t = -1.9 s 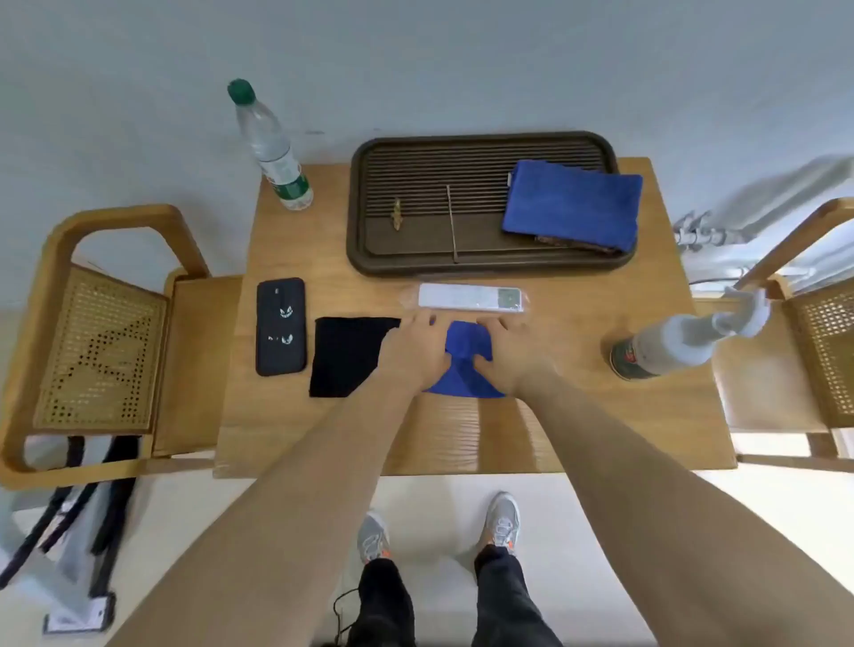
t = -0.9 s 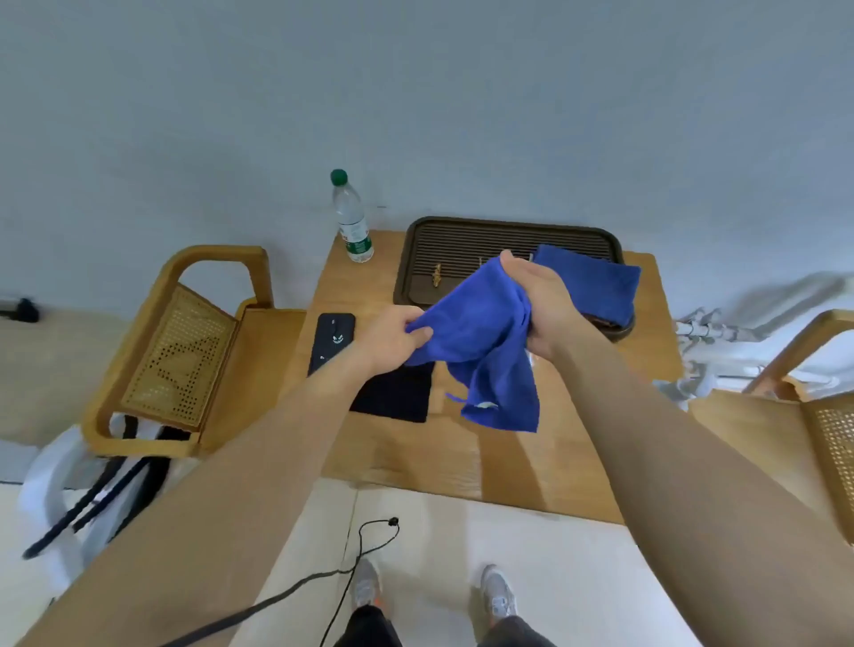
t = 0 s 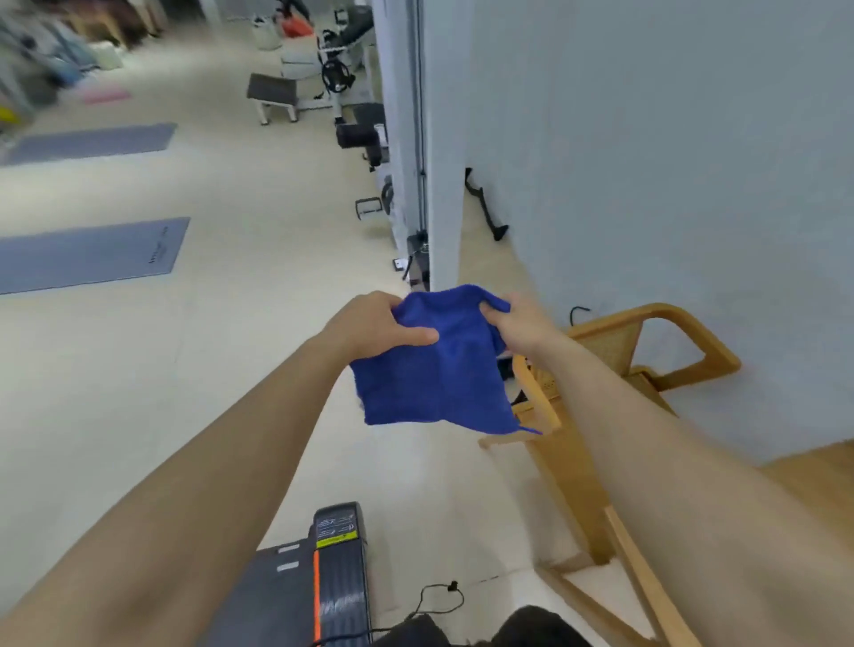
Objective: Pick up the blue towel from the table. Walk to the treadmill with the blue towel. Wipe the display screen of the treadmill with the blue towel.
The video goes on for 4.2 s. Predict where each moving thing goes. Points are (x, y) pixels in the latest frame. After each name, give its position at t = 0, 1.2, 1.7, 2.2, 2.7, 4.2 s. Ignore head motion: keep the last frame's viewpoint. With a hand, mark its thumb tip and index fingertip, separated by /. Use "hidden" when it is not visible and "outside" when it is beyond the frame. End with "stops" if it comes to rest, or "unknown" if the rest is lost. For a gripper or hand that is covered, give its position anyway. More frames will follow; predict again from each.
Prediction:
blue towel: (440, 364) outside outside hidden hidden hidden
left hand: (437, 334)/(412, 335) outside outside unknown
right hand: (481, 304)/(486, 329) outside outside unknown

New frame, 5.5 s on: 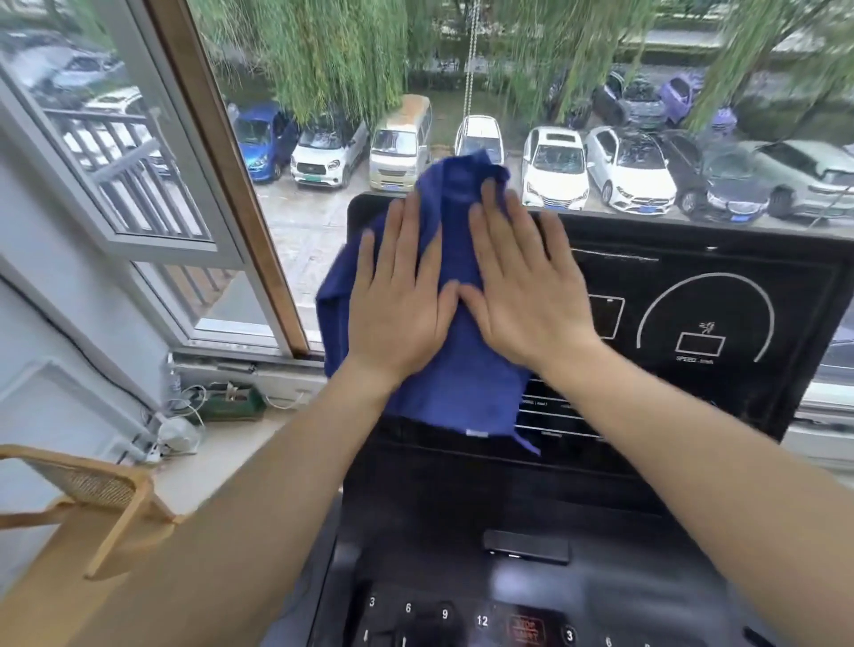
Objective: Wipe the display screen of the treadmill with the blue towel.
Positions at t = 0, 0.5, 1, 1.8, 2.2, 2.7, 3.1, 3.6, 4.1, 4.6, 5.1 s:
blue towel: (440, 304) (433, 448) (530, 343) (601, 420) (606, 332) (642, 457) (599, 350) (404, 335) (660, 358) (540, 397) (425, 441)
left hand: (451, 275)/(427, 214) (443, 428)/(425, 377) (553, 317)/(552, 252) (630, 411)/(647, 353) (624, 308)/(623, 242) (654, 449)/(675, 404) (607, 332)/(614, 274) (392, 325)/(364, 272) (682, 353)/(685, 290) (535, 389)/(540, 337) (397, 422)/(400, 397)
right hand: (460, 275)/(485, 200) (457, 436)/(463, 376) (566, 329)/(618, 265) (633, 417)/(693, 368) (645, 306)/(711, 243) (673, 447)/(728, 400) (640, 320)/(706, 260) (410, 320)/(423, 252) (698, 342)/(766, 282) (558, 378)/(607, 323) (451, 435)/(458, 378)

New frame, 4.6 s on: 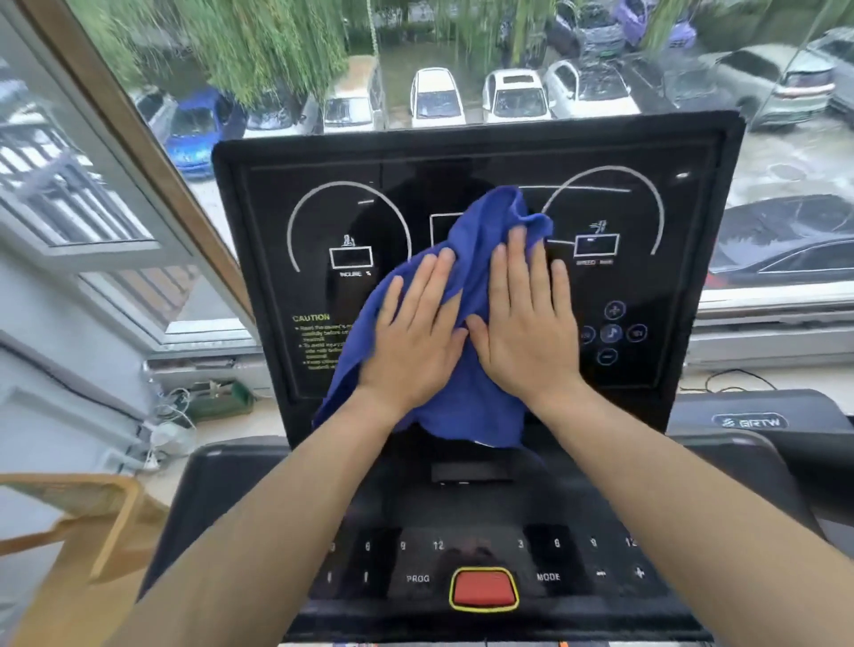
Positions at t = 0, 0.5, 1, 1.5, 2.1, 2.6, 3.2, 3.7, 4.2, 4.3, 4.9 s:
blue towel: (456, 327) (352, 389) (405, 433) (356, 449) (385, 308) (360, 294) (430, 267) (546, 222) (523, 317) (475, 273) (469, 337)
left hand: (453, 320)/(447, 267) (323, 376)/(322, 351) (352, 350)/(356, 336) (285, 381)/(296, 349) (298, 220)/(294, 190) (339, 272)/(301, 214) (417, 242)/(389, 180) (538, 193)/(522, 122) (513, 302)/(513, 241) (462, 257)/(449, 196) (456, 323)/(435, 266)
right hand: (473, 305)/(507, 240) (378, 379)/(372, 322) (464, 383)/(521, 334) (386, 440)/(356, 413) (455, 210)/(445, 187) (362, 274)/(363, 209) (449, 243)/(467, 170) (565, 197)/(594, 120) (540, 302)/(561, 237) (487, 253)/(504, 184) (486, 330)/(481, 273)

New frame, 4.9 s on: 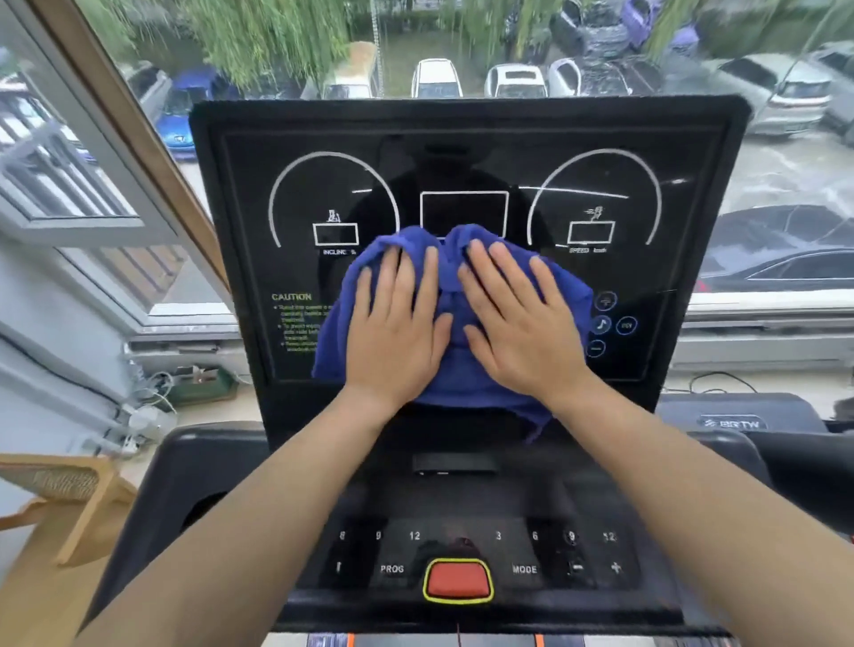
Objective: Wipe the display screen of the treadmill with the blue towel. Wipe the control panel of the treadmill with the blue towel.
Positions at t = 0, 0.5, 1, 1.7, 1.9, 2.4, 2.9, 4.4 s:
blue towel: (454, 323) (510, 233) (467, 368) (641, 570) (598, 536) (574, 546) (568, 542) (445, 460)
left hand: (441, 308)/(421, 247) (496, 217)/(487, 142) (419, 362)/(401, 350) (580, 469)/(580, 470) (538, 482)/(516, 433) (572, 576)/(562, 514) (564, 572)/(553, 507) (422, 408)/(426, 406)
right hand: (471, 316)/(469, 256) (533, 214)/(565, 137) (484, 349)/(478, 299) (733, 552)/(687, 517) (655, 525)/(653, 470) (586, 590)/(601, 534) (574, 578)/(579, 520) (469, 415)/(461, 403)

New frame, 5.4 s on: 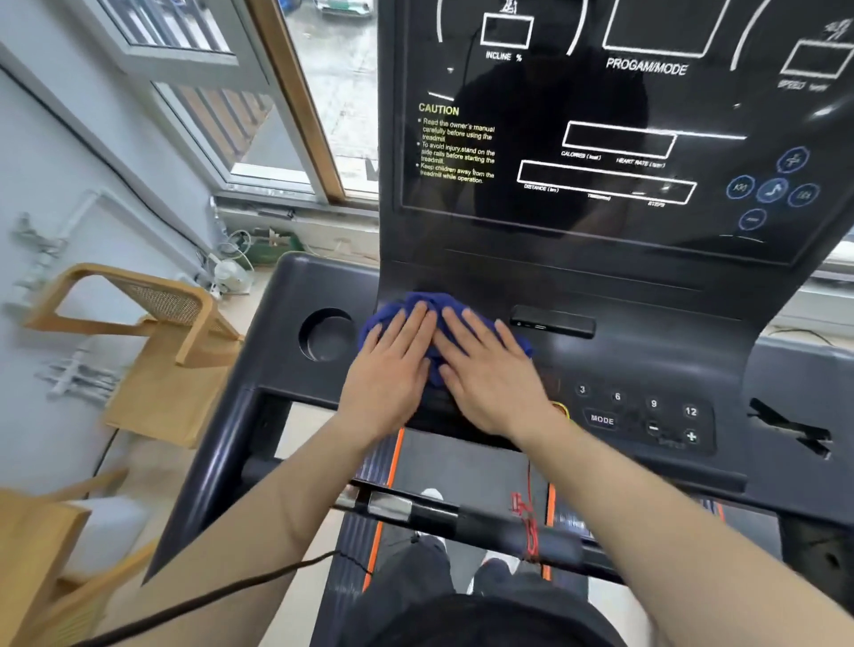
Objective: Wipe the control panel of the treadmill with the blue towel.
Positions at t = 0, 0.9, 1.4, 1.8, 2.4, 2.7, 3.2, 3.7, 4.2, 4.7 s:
blue towel: (438, 339) (527, 364) (686, 406) (654, 333) (425, 309) (409, 364) (432, 362) (674, 425) (621, 413) (645, 428)
left hand: (422, 360)/(423, 321) (523, 386)/(520, 342) (693, 449)/(720, 412) (623, 350)/(665, 314) (409, 336)/(407, 291) (398, 390)/(402, 350) (418, 388)/(426, 337) (666, 451)/(678, 395) (625, 446)/(624, 389) (625, 390)/(623, 350)
right hand: (444, 369)/(438, 331) (549, 401)/(537, 354) (709, 462)/(723, 429) (639, 363)/(683, 324) (431, 328)/(437, 279) (421, 386)/(423, 337) (432, 397)/(444, 344) (671, 463)/(690, 411) (620, 457)/(636, 406) (692, 412)/(708, 386)

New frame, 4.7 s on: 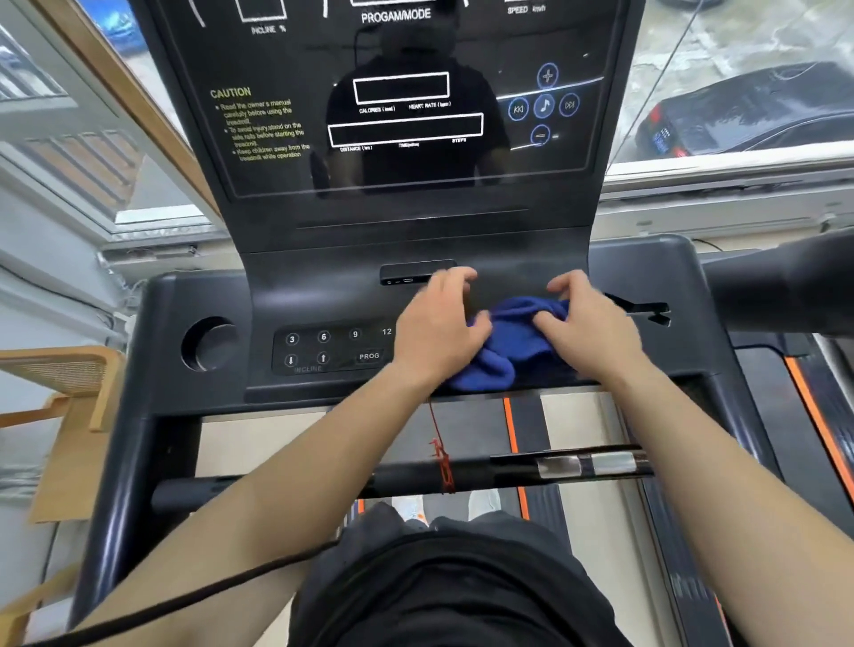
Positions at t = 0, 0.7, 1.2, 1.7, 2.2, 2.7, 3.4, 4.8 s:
blue towel: (510, 341) (363, 356) (335, 349) (301, 307) (351, 371) (533, 342) (400, 360) outside
left hand: (481, 312)/(473, 278) (315, 361)/(318, 349) (289, 346)/(296, 339) (259, 307)/(267, 304) (318, 373)/(321, 366) (494, 333)/(501, 328) (365, 361)/(373, 348) outside
right hand: (543, 316)/(552, 290) (366, 338)/(361, 327) (337, 333)/(336, 325) (306, 298)/(299, 289) (362, 351)/(364, 353) (542, 334)/(544, 333) (415, 341)/(422, 338) outside

